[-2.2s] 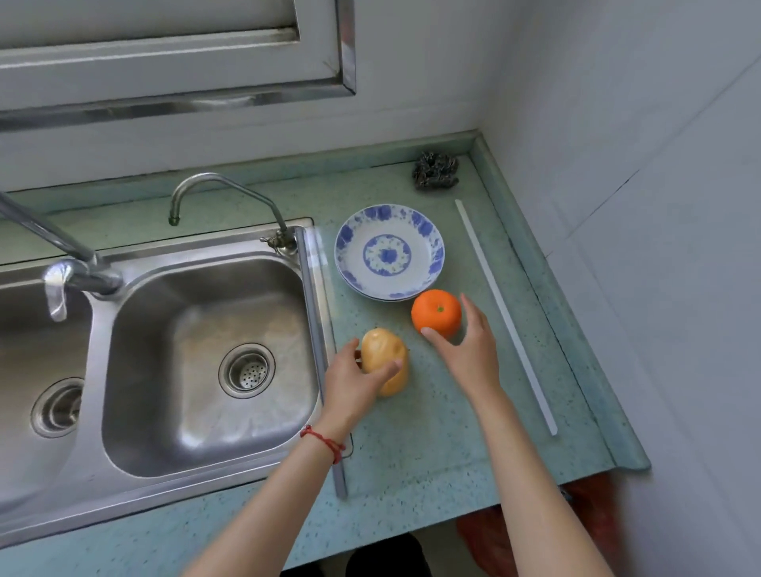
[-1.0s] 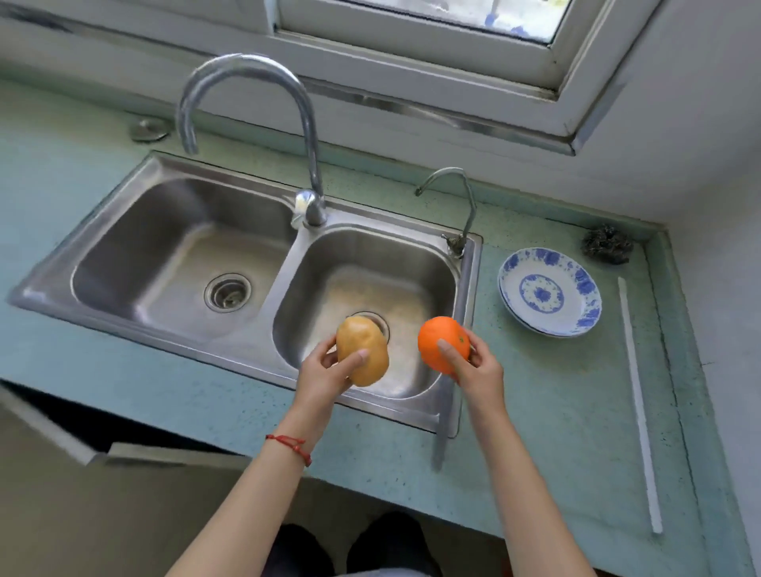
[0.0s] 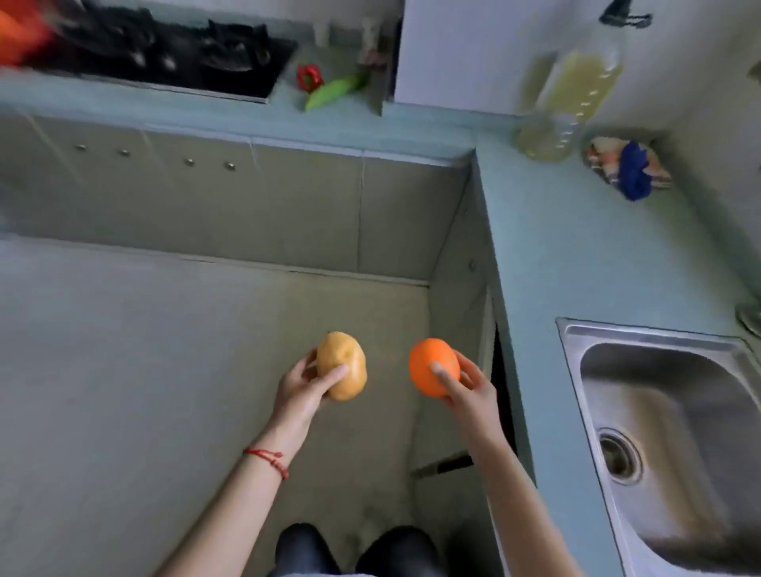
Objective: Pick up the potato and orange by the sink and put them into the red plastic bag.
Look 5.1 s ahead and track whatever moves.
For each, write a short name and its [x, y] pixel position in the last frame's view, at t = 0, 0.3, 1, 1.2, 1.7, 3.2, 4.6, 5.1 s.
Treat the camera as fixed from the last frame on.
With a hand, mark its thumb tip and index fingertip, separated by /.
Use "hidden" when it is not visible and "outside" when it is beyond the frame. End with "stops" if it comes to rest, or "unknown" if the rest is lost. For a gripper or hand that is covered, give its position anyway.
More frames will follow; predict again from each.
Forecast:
yellow potato: [341, 365] [252, 376] [33, 300] outside outside outside outside outside
orange: [434, 366] [344, 343] [134, 248] [100, 214] [62, 123] outside [22, 40] [24, 42]
left hand: [354, 370]/[338, 348] [255, 378]/[238, 362] [23, 290]/[7, 295] outside outside outside outside outside
right hand: [429, 363]/[443, 348] [339, 341]/[347, 326] [119, 240]/[136, 232] [82, 201]/[100, 199] [45, 108]/[63, 113] outside [1, 20]/[26, 19] [2, 16]/[26, 14]

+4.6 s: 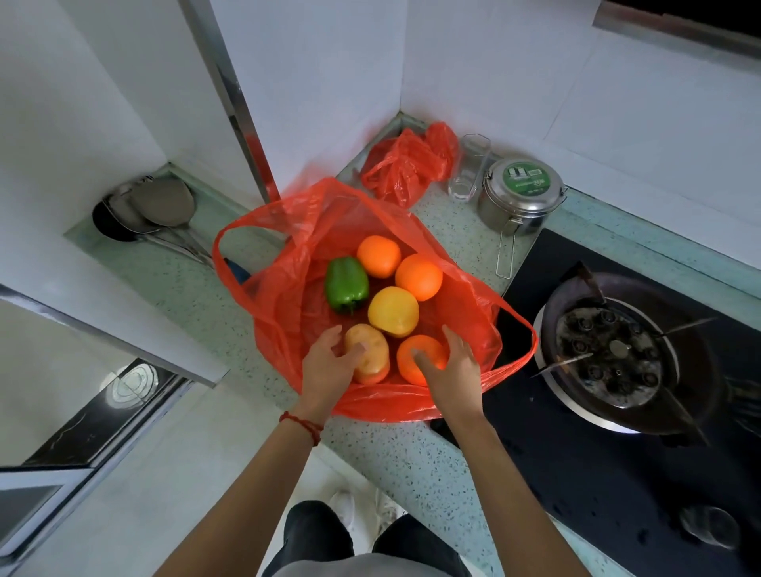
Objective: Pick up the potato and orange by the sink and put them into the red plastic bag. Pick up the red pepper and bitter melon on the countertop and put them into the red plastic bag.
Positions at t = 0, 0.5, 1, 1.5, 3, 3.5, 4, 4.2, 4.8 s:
left hand: [363, 345]/[342, 325] [381, 374]/[377, 342] [441, 519]/[459, 471] outside outside outside outside outside outside
right hand: [414, 347]/[444, 321] [441, 398]/[479, 376] outside outside outside outside outside outside outside

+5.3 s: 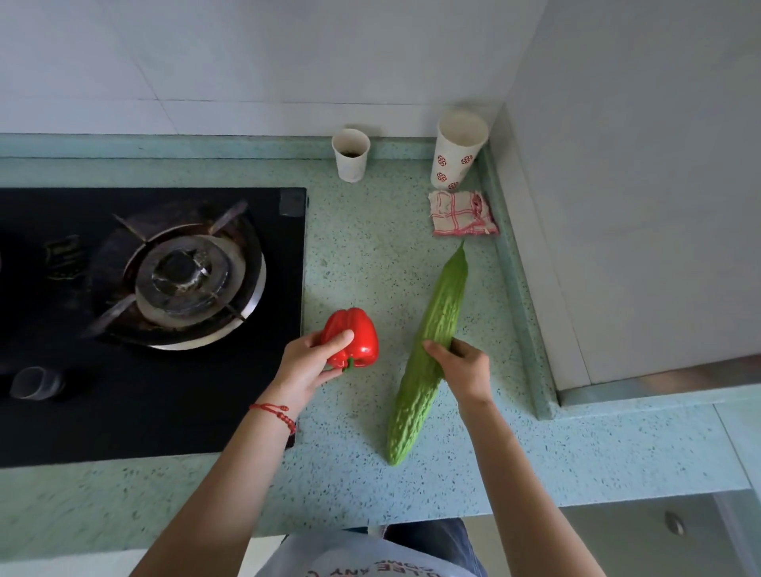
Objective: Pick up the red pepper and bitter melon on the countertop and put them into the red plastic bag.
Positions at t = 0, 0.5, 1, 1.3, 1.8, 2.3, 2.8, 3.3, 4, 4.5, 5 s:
red bell pepper: [351, 338] [312, 382] outside outside outside outside outside outside outside outside outside
green bitter melon: [428, 355] [402, 374] [315, 539] outside outside outside outside outside outside outside outside
left hand: [351, 332]/[341, 330] [309, 389]/[299, 385] outside outside outside outside outside outside outside outside outside
right hand: [422, 344]/[426, 351] [397, 363]/[395, 364] [299, 530]/[292, 537] outside outside outside outside outside outside outside outside

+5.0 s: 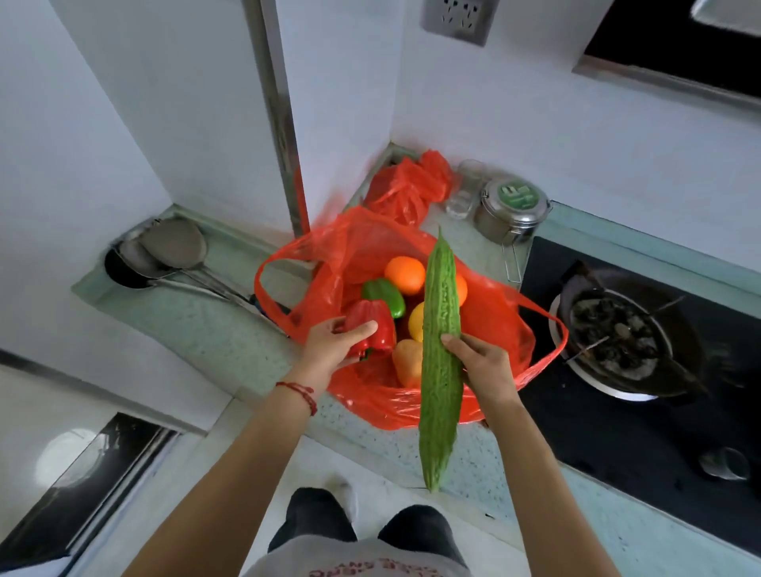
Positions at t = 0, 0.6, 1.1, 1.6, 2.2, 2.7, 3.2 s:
red bell pepper: [370, 327] [368, 345] stops
green bitter melon: [441, 360] [432, 330] [424, 307] [430, 322] [424, 311] [421, 323] [422, 332]
left hand: [376, 322]/[362, 319] [377, 338]/[357, 333] [378, 338]/[357, 331] [379, 339]/[355, 330] [377, 338]/[348, 327] [368, 336]/[343, 321] [367, 333]/[347, 317]
right hand: [439, 337]/[437, 340] [426, 307]/[422, 306] [409, 295]/[410, 286] [418, 313]/[420, 291] [410, 300]/[414, 294] [400, 303]/[418, 281] [418, 309]/[428, 289]

